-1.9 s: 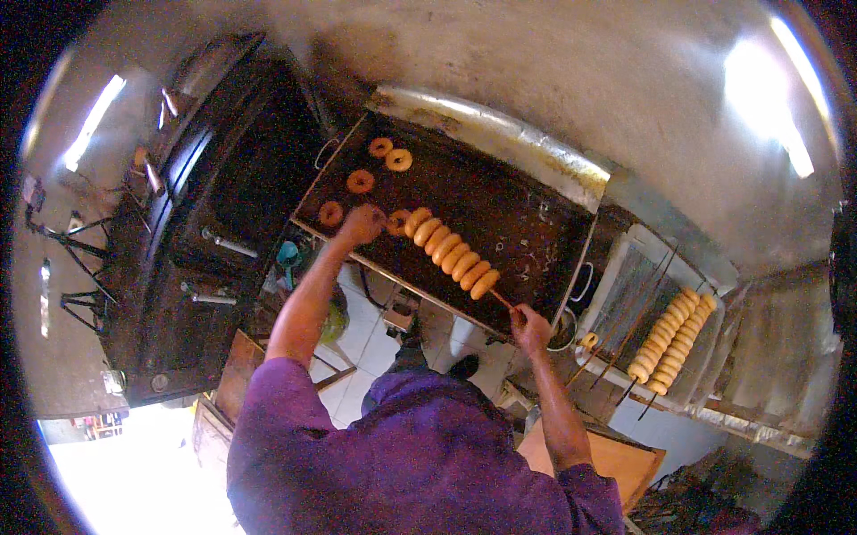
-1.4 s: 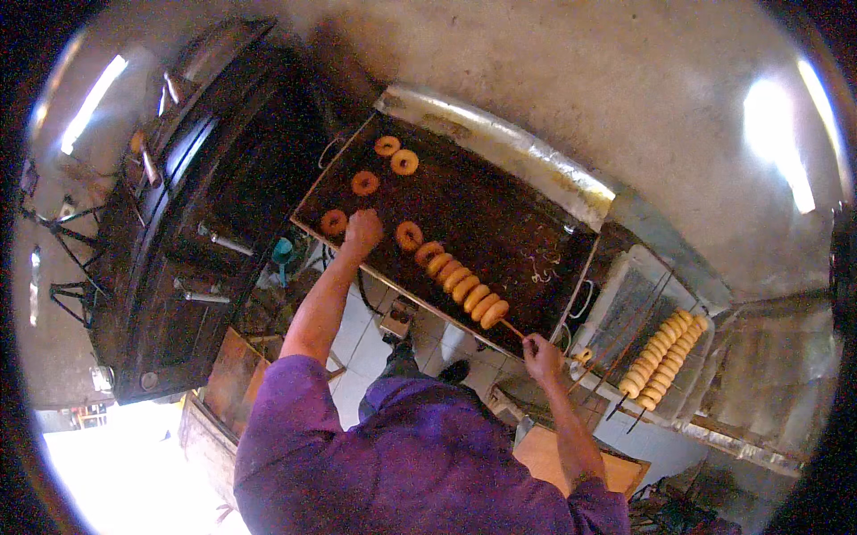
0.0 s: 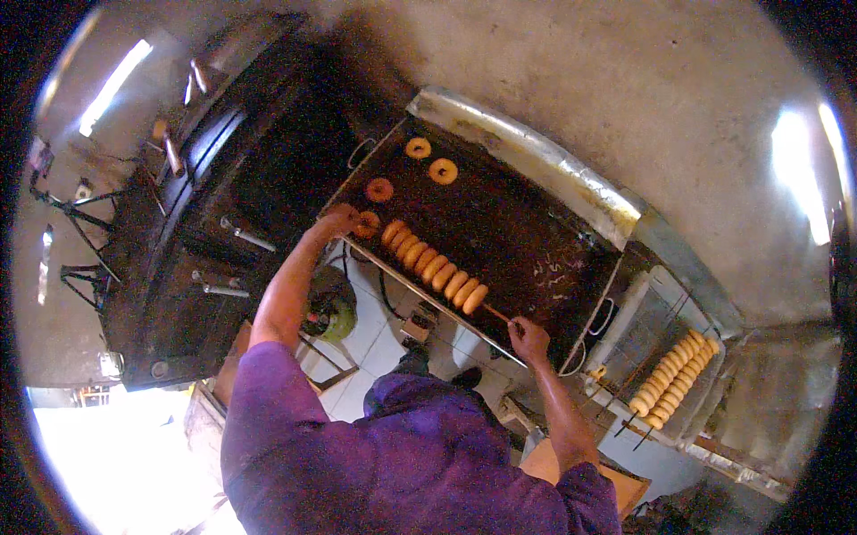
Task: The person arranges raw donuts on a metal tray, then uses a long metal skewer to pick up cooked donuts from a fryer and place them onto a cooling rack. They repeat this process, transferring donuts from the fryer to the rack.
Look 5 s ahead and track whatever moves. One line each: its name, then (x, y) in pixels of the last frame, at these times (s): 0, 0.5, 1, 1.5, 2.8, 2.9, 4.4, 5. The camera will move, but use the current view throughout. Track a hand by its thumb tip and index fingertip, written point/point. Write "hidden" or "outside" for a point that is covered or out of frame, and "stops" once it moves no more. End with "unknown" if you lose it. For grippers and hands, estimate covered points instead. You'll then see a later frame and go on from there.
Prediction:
long skewer loaded with a row of fried donuts: (437, 269) (432, 272) (413, 235) (454, 227) (660, 366) stops
long metal skewer: (649, 350) (649, 350) (649, 350) (649, 350) (649, 350) (641, 366) (441, 260) (436, 233)
short thin stick: hidden hidden hidden hidden (528, 319) (528, 316) (404, 197) (382, 191)
fried donut: (366, 225) (373, 223) (365, 193) (424, 163) hidden hidden hidden hidden
fried donut: (379, 190) (379, 190) (379, 190) (379, 190) (379, 190) (379, 190) (431, 232) (433, 196)
fried donut: (443, 171) (443, 171) (443, 171) (443, 171) (443, 171) (443, 171) (415, 193) (424, 178)
left hand: (361, 223)/(357, 221) (355, 214)/(351, 213) (340, 192)/(337, 193) (385, 161)/(384, 160) (508, 321)/(506, 314) (507, 321)/(505, 314) (397, 198)/(396, 199) (399, 172)/(398, 172)
right hand: (509, 323)/(513, 321) (503, 320)/(508, 320) (489, 306)/(495, 304) (485, 298)/(492, 300) (602, 390)/(605, 396) (600, 389)/(603, 396) (482, 335)/(482, 319) (467, 301)/(471, 287)

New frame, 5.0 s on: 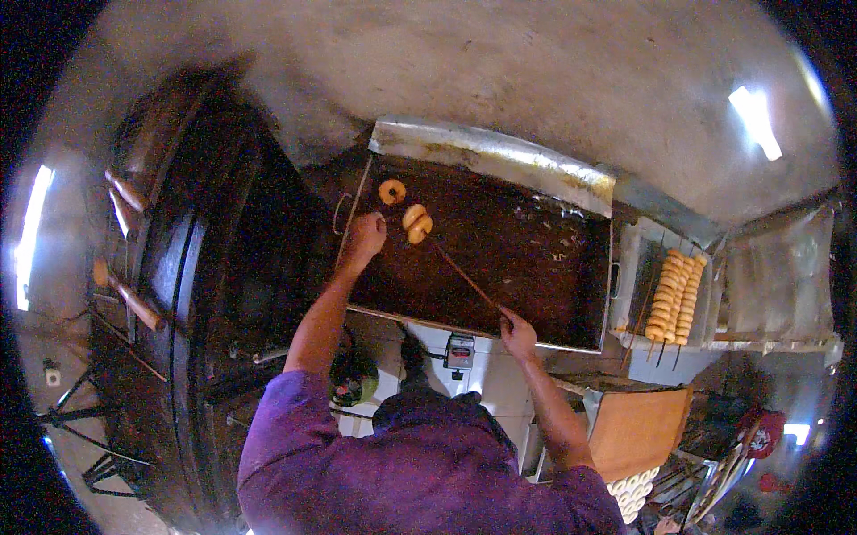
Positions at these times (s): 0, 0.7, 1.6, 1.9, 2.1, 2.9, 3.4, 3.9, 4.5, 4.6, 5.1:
long metal skewer: (462, 274) (429, 238) (624, 294) (657, 301) (664, 298) outside hidden hidden hidden hidden hidden
short thin stick: (374, 247) (346, 252) (501, 312) (490, 362) (432, 391) (358, 472) hidden hidden hidden hidden hidden
fried donut: (420, 230) (390, 193) (597, 239) (654, 268) (669, 273) hidden hidden hidden hidden hidden hidden
fried donut: (412, 218) (383, 182) (625, 242) (663, 262) (672, 262) hidden hidden hidden hidden hidden hidden
fried donut: (391, 193) (375, 173) (615, 220) (666, 253) (678, 257) hidden hidden hidden hidden hidden hidden
left hand: (382, 220)/(380, 219) (335, 272)/(333, 271) (486, 333)/(487, 327) (481, 382)/(480, 385) (423, 414)/(424, 410) (370, 482)/(365, 484) outside outside outside outside outside
right hand: (504, 319)/(501, 305) (468, 292)/(469, 280) (607, 337)/(608, 332) (634, 331)/(639, 326) (640, 325)/(649, 325) outside (485, 490)/(489, 479) (436, 521)/(437, 520) outside outside (428, 522)/(429, 517)

